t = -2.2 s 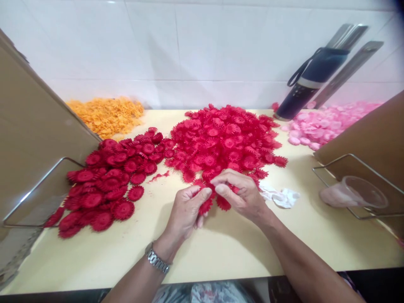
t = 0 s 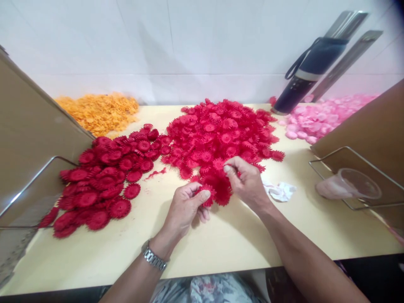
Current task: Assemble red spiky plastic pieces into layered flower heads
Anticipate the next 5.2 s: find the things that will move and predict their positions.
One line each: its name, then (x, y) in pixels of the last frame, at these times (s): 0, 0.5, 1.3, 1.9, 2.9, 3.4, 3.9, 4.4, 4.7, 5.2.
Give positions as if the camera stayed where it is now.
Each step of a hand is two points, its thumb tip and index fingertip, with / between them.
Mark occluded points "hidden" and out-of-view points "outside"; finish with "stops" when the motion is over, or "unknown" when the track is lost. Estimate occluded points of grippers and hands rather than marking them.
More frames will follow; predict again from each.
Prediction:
red spiky flower piece stack: (206, 196) (202, 200) (197, 185) (191, 182) (206, 192) (200, 202) (206, 192) (205, 190) (207, 195) (201, 190)
left hand: (214, 190)/(209, 197) (210, 186)/(204, 196) (202, 182)/(199, 186) (195, 176)/(193, 180) (212, 189)/(210, 189) (206, 182)/(203, 197) (208, 186)/(206, 194) (204, 184)/(202, 195) (209, 189)/(206, 200) (203, 185)/(200, 185)
right hand: (226, 168)/(223, 173) (209, 186)/(208, 184) (228, 168)/(223, 167) (224, 169)/(225, 175) (234, 161)/(229, 157) (203, 194)/(209, 195) (212, 183)/(214, 192) (204, 196)/(209, 195) (212, 182)/(216, 191) (222, 171)/(231, 176)

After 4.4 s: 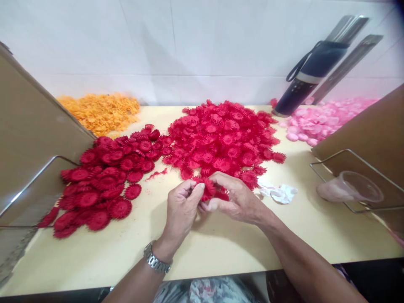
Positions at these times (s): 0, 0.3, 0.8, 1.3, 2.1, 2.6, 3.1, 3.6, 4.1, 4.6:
red spiky flower piece stack: (207, 191) (209, 196) (203, 191) (201, 203) (199, 197) (206, 192) (207, 191) (201, 197) (209, 191) (203, 191)
left hand: (205, 185)/(203, 196) (210, 190)/(208, 201) (204, 186)/(202, 187) (209, 186)/(206, 196) (204, 182)/(205, 188) (209, 189)/(208, 182) (211, 189)/(208, 184) (207, 185)/(202, 195) (213, 189)/(208, 196) (208, 184)/(203, 193)
right hand: (206, 198)/(210, 197) (213, 183)/(218, 193) (224, 172)/(232, 178) (206, 192)/(223, 193) (216, 180)/(215, 176) (241, 159)/(238, 162) (215, 181)/(212, 184) (213, 185)/(213, 190) (222, 177)/(224, 184) (230, 169)/(225, 171)

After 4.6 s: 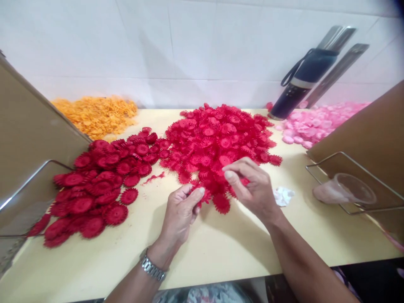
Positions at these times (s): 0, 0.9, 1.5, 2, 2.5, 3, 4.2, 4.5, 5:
left hand: (206, 188)/(201, 197) (205, 190)/(202, 197) (210, 193)/(206, 201) (205, 190)/(200, 198) (209, 191)/(207, 202) (208, 194)/(205, 196) (203, 190)/(200, 201) stops
right hand: (227, 173)/(223, 175) (235, 165)/(231, 164) (214, 184)/(217, 193) (239, 163)/(234, 162) (212, 190)/(212, 199) (241, 161)/(237, 160) (209, 192)/(216, 202) (232, 169)/(234, 181) (212, 193)/(208, 192)

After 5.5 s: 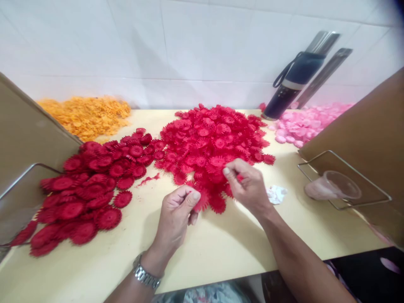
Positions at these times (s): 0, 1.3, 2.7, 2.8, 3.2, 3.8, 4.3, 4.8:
red spiky flower piece stack: (199, 200) hidden (105, 237) stops
red spiky flower piece stack: hidden hidden hidden hidden (181, 215) (218, 196) (221, 201) (222, 208)
left hand: (202, 190)/(198, 204) (129, 209)/(135, 214) (95, 221)/(90, 225) (94, 221)/(83, 224) (179, 207)/(173, 209) (230, 201)/(222, 187) (229, 201)/(224, 190) (215, 193)/(229, 194)
right hand: (226, 170)/(224, 177) (215, 180)/(213, 177) (213, 186)/(209, 184) (213, 186)/(209, 184) (186, 215)/(190, 218) (228, 197)/(226, 195) (325, 187)/(321, 182) (339, 186)/(329, 183)

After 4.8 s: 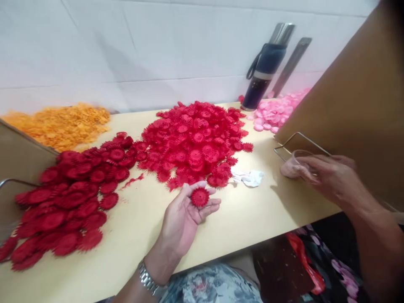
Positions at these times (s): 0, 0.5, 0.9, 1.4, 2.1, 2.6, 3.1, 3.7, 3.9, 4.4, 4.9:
red spiky flower piece stack: (200, 197) (194, 196) (181, 201) (177, 203) (185, 216) (185, 216) (182, 213) (183, 222) (182, 224) (186, 233) (189, 231)
left hand: (192, 184)/(206, 183) (188, 191)/(199, 191) (172, 189)/(185, 187) (169, 193)/(182, 193) (185, 209)/(184, 213) (184, 208)/(182, 217) (187, 210)/(186, 216) (189, 221)/(184, 231) (187, 221)/(184, 227) (191, 230)/(184, 237) (191, 229)/(193, 237)
right hand: (301, 163)/(295, 162) (192, 227)/(183, 207) (192, 230)/(180, 214) (182, 240)/(168, 221) (186, 206)/(196, 217) (185, 210)/(197, 217) (186, 202)/(200, 218) (184, 214)/(201, 226) (187, 210)/(198, 226) (183, 218)/(198, 228) (182, 216)/(196, 227)

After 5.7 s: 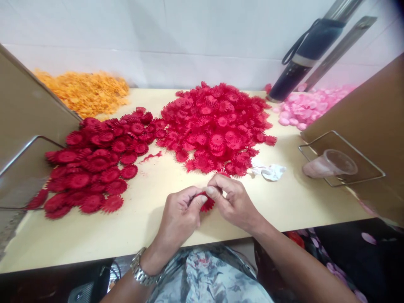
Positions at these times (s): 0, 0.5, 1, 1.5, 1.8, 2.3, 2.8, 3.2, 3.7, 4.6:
red spiky flower piece stack: (206, 201) (209, 191) (204, 199) (203, 201) (202, 196) (205, 202) (212, 203) (208, 198) (211, 194) (212, 196)
left hand: (206, 195)/(209, 204) (212, 190)/(210, 191) (206, 194)/(203, 208) (209, 192)/(205, 203) (206, 190)/(203, 200) (210, 194)/(205, 204) (214, 198)/(208, 210) (208, 193)/(207, 206) (211, 193)/(211, 197) (219, 204)/(219, 200)
right hand: (207, 189)/(212, 200) (215, 178)/(218, 189) (211, 188)/(216, 198) (210, 191)/(212, 205) (213, 185)/(215, 194) (212, 186)/(215, 202) (212, 183)/(219, 199) (211, 187)/(212, 191) (211, 181)/(213, 192) (215, 198)/(210, 190)

